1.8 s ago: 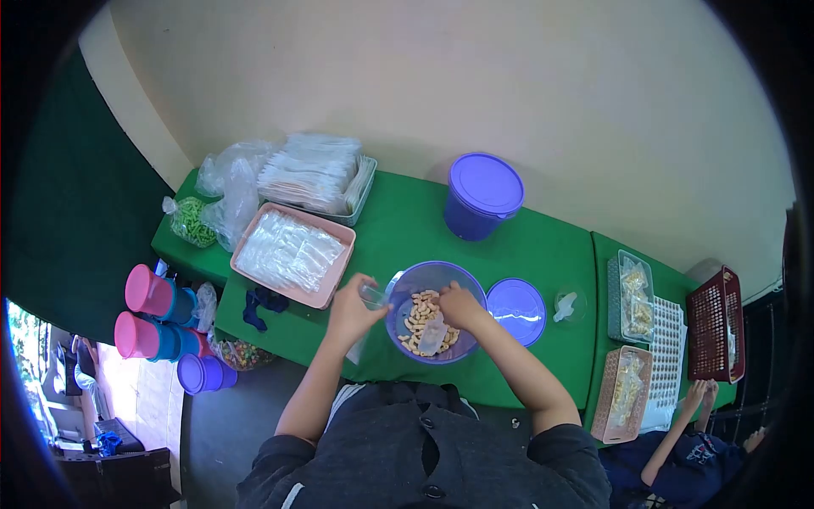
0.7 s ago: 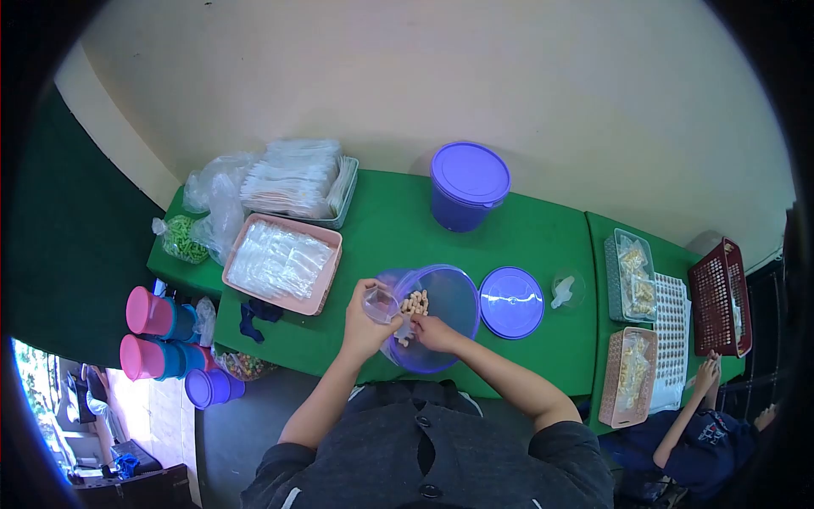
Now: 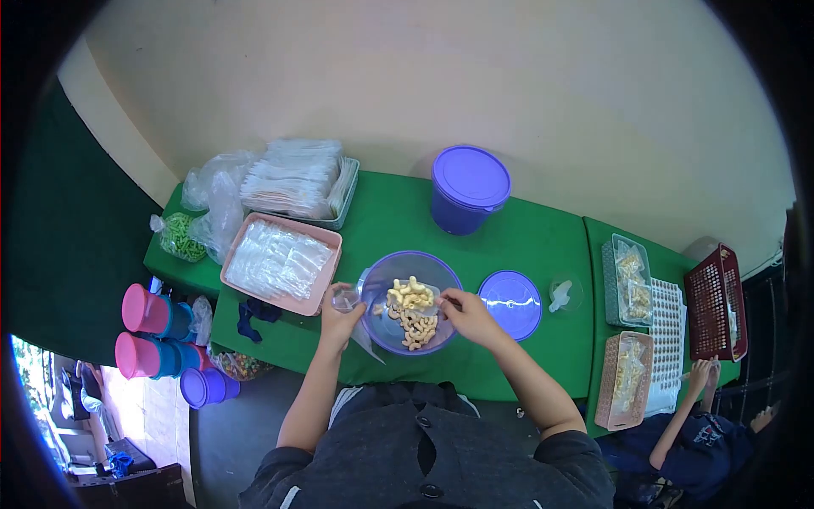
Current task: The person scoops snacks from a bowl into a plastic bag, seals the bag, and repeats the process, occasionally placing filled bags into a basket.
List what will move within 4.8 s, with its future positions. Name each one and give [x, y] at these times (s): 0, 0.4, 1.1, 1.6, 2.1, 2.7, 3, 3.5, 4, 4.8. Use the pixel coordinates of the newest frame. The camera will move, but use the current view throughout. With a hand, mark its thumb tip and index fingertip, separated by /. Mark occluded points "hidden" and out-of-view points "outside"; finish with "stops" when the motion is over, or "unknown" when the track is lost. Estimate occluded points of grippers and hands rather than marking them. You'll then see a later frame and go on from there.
clear plastic scoop: [417, 300] [451, 286] [448, 304] [429, 272] [412, 292] [388, 323] [396, 304] [432, 283] [412, 290] [385, 342]
clear zip bag: [352, 314] [317, 296] [391, 300] [391, 295] [294, 304] [304, 313] [306, 311] [380, 304] [345, 321] [303, 323]
left hand: [368, 307]/[350, 287] [344, 281]/[290, 262] [435, 323]/[428, 278] [418, 305]/[396, 271] [295, 293]/[260, 277] [319, 306]/[290, 286] [325, 303]/[295, 282] [406, 324]/[391, 275] [303, 300]/[311, 256] [300, 322]/[279, 273]
right hand: [439, 301]/[440, 306] [478, 288]/[478, 293] [463, 305]/[476, 297] [450, 274]/[443, 256] [408, 283]/[405, 278] [399, 295]/[394, 302] [427, 276]/[418, 282] [482, 269]/[471, 260] [427, 279]/[424, 277] [395, 313]/[393, 317]

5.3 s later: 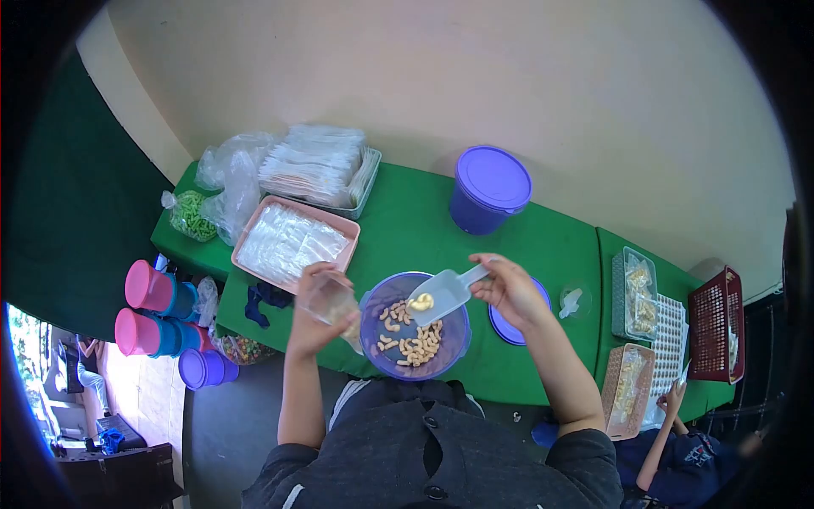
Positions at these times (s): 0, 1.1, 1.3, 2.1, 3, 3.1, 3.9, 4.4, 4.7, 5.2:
clear plastic scoop: [443, 294] [415, 345] [405, 345] [412, 308] [469, 295] [443, 298] [396, 352] [441, 303] [452, 309] [461, 295]
clear zip bag: [333, 307] [346, 308] [341, 304] [326, 302] [369, 317] [348, 323] [311, 336] [328, 341] [387, 359] [389, 352]
left hand: [359, 316]/[334, 263] [376, 317]/[348, 275] [371, 315]/[342, 274] [355, 308]/[322, 266] [382, 321]/[354, 269] [306, 300]/[329, 262] [267, 310]/[293, 282] [324, 316]/[341, 292] [408, 334]/[417, 315] [400, 331]/[416, 319]
right hand: [485, 261]/[469, 264] [409, 329]/[406, 329] [402, 332]/[401, 335] [453, 290]/[440, 293] [505, 313]/[496, 300] [461, 294]/[454, 285] [402, 338]/[395, 339] [472, 277]/[462, 271] [485, 279]/[478, 265] [501, 267]/[490, 259]

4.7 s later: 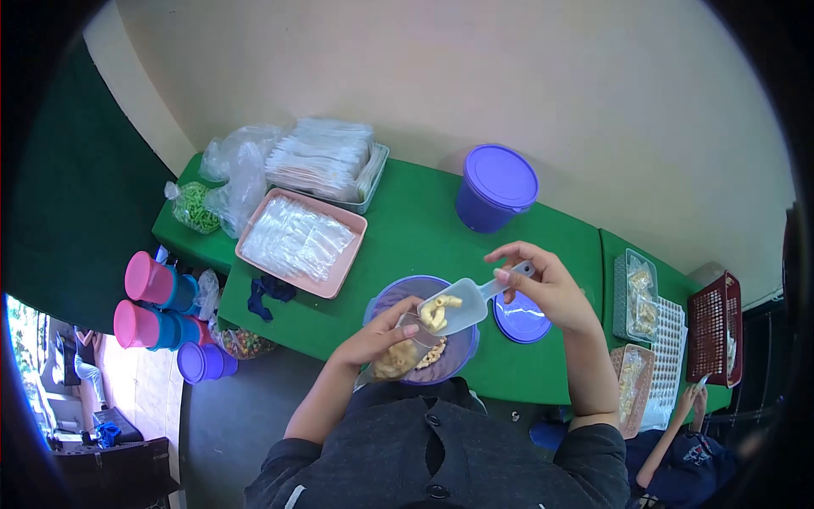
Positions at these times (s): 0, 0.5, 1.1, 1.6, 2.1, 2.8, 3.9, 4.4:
open translucent purple tub: [424, 331] [424, 331] [424, 331] [424, 331] [424, 331] [424, 331] [424, 331] [438, 305]
clear plastic scoop: [462, 304] [470, 291] [439, 328] [429, 324] hidden hidden [434, 316] [434, 316]
clear zip bag: [398, 352] [401, 346] [374, 317] [358, 312] [429, 324] [477, 327] [613, 372] [638, 381]
left hand: [421, 327]/[429, 309] [413, 324]/[428, 313] [340, 274]/[374, 258] [320, 271]/[354, 254] [426, 314]/[426, 306] [423, 311]/[432, 286] [464, 280]/[462, 253] [401, 284]/[392, 285]
right hand: [501, 272]/[493, 260] [515, 262]/[503, 254] [452, 324]/[446, 314] [432, 311]/[430, 293] [438, 310]/[436, 308] [503, 330]/[499, 319] [635, 375]/[630, 372] [624, 361]/[635, 361]

